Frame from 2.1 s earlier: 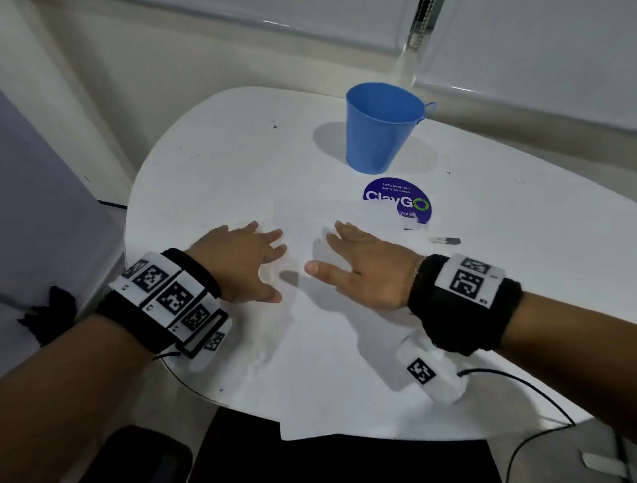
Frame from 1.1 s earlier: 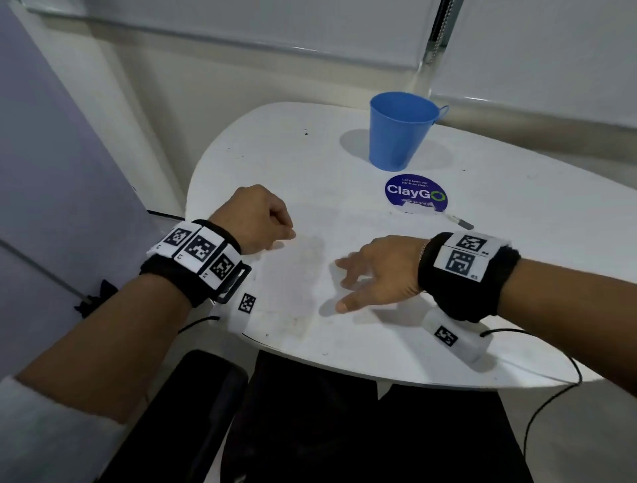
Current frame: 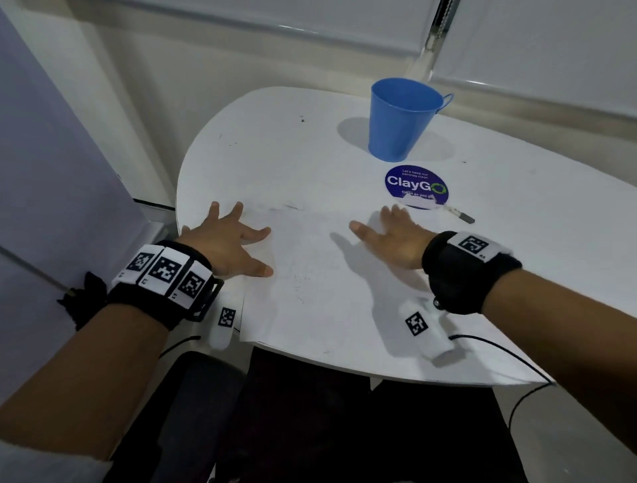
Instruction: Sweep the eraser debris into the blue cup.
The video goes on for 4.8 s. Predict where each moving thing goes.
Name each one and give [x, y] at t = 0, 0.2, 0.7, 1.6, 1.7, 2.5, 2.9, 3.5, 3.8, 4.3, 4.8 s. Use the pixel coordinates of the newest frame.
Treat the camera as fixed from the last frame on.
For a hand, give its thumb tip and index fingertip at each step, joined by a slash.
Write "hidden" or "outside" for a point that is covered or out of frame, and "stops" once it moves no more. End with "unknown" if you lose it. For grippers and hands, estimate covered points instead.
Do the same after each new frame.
small white and grey eraser: [461, 215] [461, 215] [461, 215] [461, 206] [460, 209] [387, 209] [384, 213] [388, 217] [383, 217] [387, 220] [387, 221]
left hand: [273, 271]/[268, 226] [271, 273]/[267, 226] [273, 273]/[267, 226] [290, 227]/[294, 205] [315, 205]/[326, 194] [376, 244]/[379, 222] [374, 248]/[376, 226] [375, 250]/[376, 227] stops
right hand: [351, 228]/[386, 210] [324, 247]/[360, 221] [318, 241]/[351, 214] [461, 215]/[469, 209] [463, 219]/[467, 221] [392, 208]/[383, 205] [387, 209]/[377, 208] [391, 217]/[383, 216] [388, 215]/[379, 214] [392, 215]/[382, 215] [393, 217]/[383, 217]

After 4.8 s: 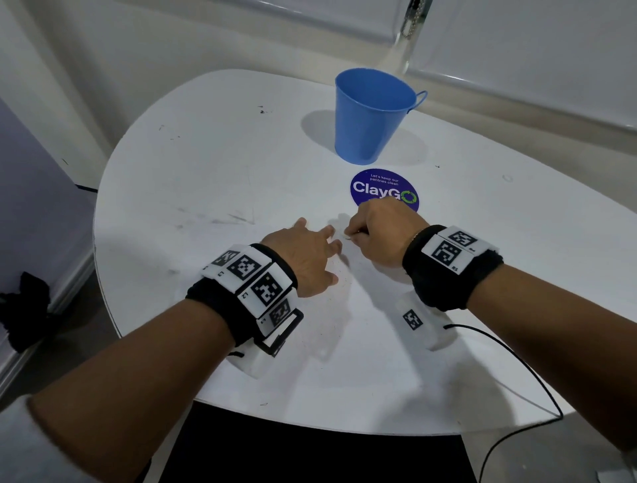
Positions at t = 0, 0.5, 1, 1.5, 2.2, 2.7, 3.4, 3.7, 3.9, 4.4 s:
small white and grey eraser: [348, 237] [344, 229] [350, 225] [331, 244] [348, 232] [360, 223] [414, 239] [437, 246] stops
left hand: [334, 274]/[338, 242] [334, 275]/[337, 243] [334, 274]/[338, 243] [317, 257]/[327, 234] [297, 257]/[319, 233] [298, 263]/[323, 232] [320, 247]/[345, 220] [210, 271]/[227, 218] [201, 282]/[206, 229] [201, 282]/[207, 229]
right hand: [356, 232]/[345, 230] [353, 224]/[343, 222] [354, 224]/[345, 219] [329, 251]/[332, 241] [350, 242]/[331, 233] [360, 230]/[355, 225] [409, 237]/[413, 225] [361, 245]/[387, 231] [339, 252]/[382, 228] [284, 286]/[328, 247]

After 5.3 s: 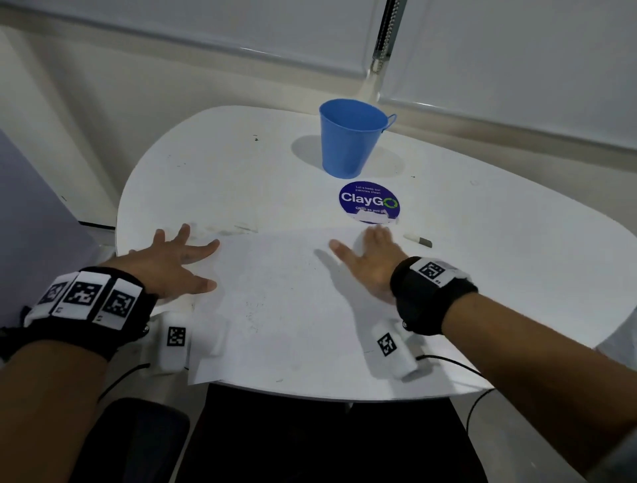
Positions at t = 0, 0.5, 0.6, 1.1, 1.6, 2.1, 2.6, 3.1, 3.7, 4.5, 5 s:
right hand: [329, 246]/[371, 229] [314, 272]/[363, 247] [275, 297]/[320, 264] [296, 273]/[343, 252] [328, 268]/[376, 248] [311, 301]/[363, 270] [275, 316]/[326, 283] [259, 321]/[316, 281] [288, 329]/[336, 288] [244, 335]/[302, 291] [299, 314]/[354, 282]

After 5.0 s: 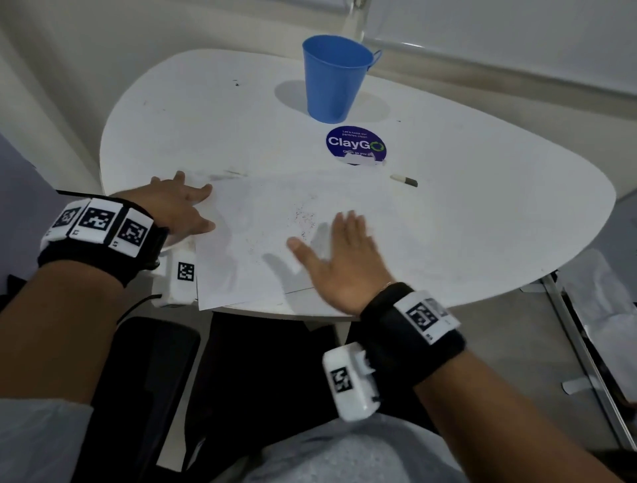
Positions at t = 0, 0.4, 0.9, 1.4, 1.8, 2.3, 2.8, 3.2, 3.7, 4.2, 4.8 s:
dark eraser debris: [304, 219] [306, 215] [230, 216] stops
right hand: [295, 241]/[344, 216] [247, 270]/[300, 234] [288, 244]/[336, 216] [340, 238]/[388, 222] [280, 252]/[333, 224] [288, 219]/[340, 206] [261, 208]/[311, 188] [273, 201]/[322, 185] [231, 216]/[280, 188] [209, 221]/[247, 192] [202, 203]/[248, 183]

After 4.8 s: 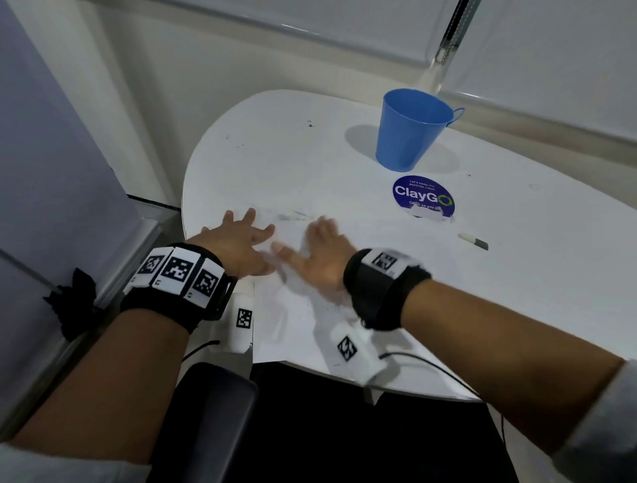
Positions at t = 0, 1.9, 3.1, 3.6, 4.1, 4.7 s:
left hand: [268, 267]/[274, 222] [288, 218]/[281, 220] [276, 204]/[263, 222] [312, 189]/[280, 233] [270, 229]/[278, 213] [255, 262]/[266, 224]
right hand: [273, 246]/[315, 226] [358, 212]/[360, 225] [356, 239]/[383, 258] [356, 242]/[385, 259] [355, 240]/[385, 261] [249, 266]/[290, 244]

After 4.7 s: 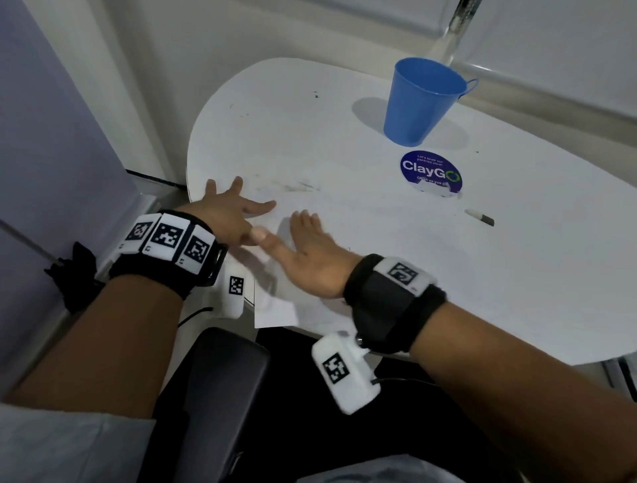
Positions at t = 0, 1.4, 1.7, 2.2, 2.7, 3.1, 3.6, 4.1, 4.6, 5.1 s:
dark eraser debris: hidden [299, 231] [297, 231] [292, 231] [283, 243] [290, 247] [295, 249] [299, 256] [297, 249] [291, 252]
left hand: [262, 234]/[273, 196] [267, 259]/[266, 195] stops
right hand: [259, 233]/[298, 215] [301, 215]/[345, 207] [262, 260]/[315, 237] [236, 262]/[281, 236] [256, 265]/[300, 235] [234, 297]/[285, 256] [298, 287]/[312, 252] [323, 296]/[330, 255] [311, 318]/[314, 265] [291, 364]/[283, 299]

